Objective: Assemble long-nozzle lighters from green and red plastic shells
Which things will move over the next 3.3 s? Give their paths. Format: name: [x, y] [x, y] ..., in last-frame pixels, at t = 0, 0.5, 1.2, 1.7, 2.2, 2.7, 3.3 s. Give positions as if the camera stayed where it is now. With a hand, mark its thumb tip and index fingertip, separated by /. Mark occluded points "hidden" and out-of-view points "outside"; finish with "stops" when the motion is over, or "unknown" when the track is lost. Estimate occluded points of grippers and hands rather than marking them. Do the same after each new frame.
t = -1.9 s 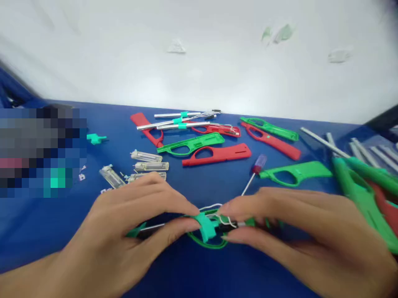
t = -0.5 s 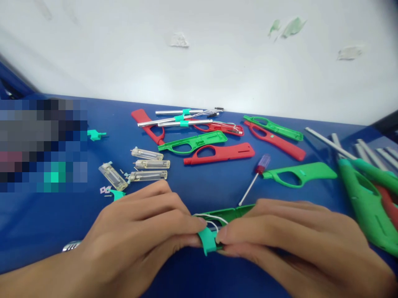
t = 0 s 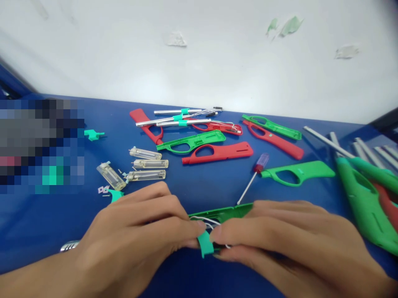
metal nozzle tube with teal clip: [70, 246] [70, 246] [65, 258] [167, 221] [158, 223] [70, 247] [184, 211]
teal trigger with wired igniter: [206, 243] [205, 247] [214, 239] [216, 230] [218, 232] [213, 235] [217, 225]
left hand: [170, 218]/[203, 244] [162, 224]/[208, 245] [166, 223]/[215, 233] [174, 218]/[211, 224] [182, 212]/[207, 227] [187, 221]/[175, 246] [168, 210]/[189, 205]
right hand: [227, 247]/[214, 247] [234, 258]/[214, 257] [230, 231]/[211, 223] [231, 255]/[211, 220] [229, 240]/[209, 219] [223, 236]/[212, 233] [231, 229]/[212, 221]

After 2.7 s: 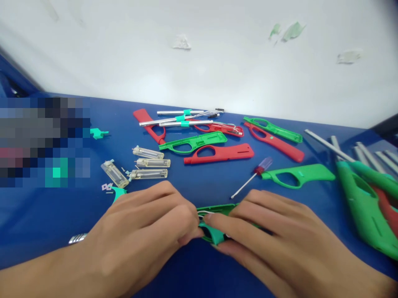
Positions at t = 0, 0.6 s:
metal nozzle tube with teal clip: [78, 238] [185, 209]
teal trigger with wired igniter: [214, 233] [218, 223]
left hand: [189, 218]/[177, 243] [170, 208]/[191, 204]
right hand: [223, 234]/[213, 232] [231, 228]/[213, 219]

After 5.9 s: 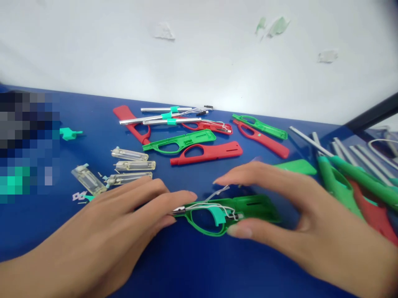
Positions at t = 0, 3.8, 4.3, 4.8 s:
green lighter shell half: [231, 213] [230, 220] [233, 224] [233, 224]
metal nozzle tube with teal clip: [177, 211] hidden [135, 222] [135, 222]
right hand: [220, 216]/[217, 190] [225, 231]/[226, 211] [246, 204]/[241, 195] [245, 198]/[235, 195]

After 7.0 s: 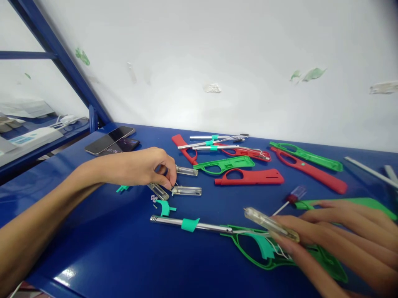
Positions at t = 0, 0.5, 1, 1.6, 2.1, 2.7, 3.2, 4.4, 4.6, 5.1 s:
clear plastic fuel tank: hidden hidden [270, 222] [269, 223] [270, 222] [268, 221] [266, 221] [266, 224] [260, 231] [250, 236]
tiny metal ring: hidden hidden hidden [177, 184] [177, 184] [177, 184] [182, 186] [194, 171] [211, 192] [221, 217]
left hand: [173, 186]/[170, 190] [175, 182]/[172, 185] [177, 183]/[174, 184] [177, 183]/[176, 182] [175, 182]/[174, 182] [178, 183]/[178, 182] [176, 182]/[179, 188] [190, 171]/[199, 177] [209, 188]/[218, 192] [226, 219]/[235, 229]

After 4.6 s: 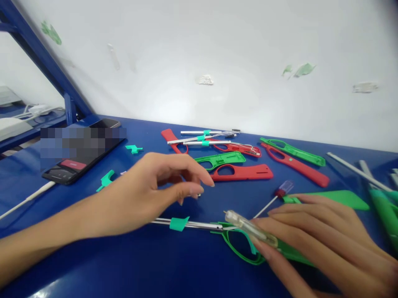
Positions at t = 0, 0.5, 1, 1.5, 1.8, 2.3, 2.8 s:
clear plastic fuel tank: [251, 228] [240, 234] [246, 233] [247, 233] [247, 235] [248, 242] [250, 240]
tiny metal ring: [201, 191] [211, 218] [218, 218] [218, 216] [220, 217] [220, 222] [220, 222]
left hand: [199, 185]/[208, 189] [216, 218]/[226, 228] [218, 216]/[228, 227] [220, 217]/[227, 225] [218, 212]/[225, 227] [212, 215]/[232, 228] [212, 220]/[234, 230]
right hand: [266, 230]/[255, 237] [258, 232]/[247, 238] [263, 232]/[250, 238] [263, 232]/[248, 236] [261, 234]/[249, 241] stops

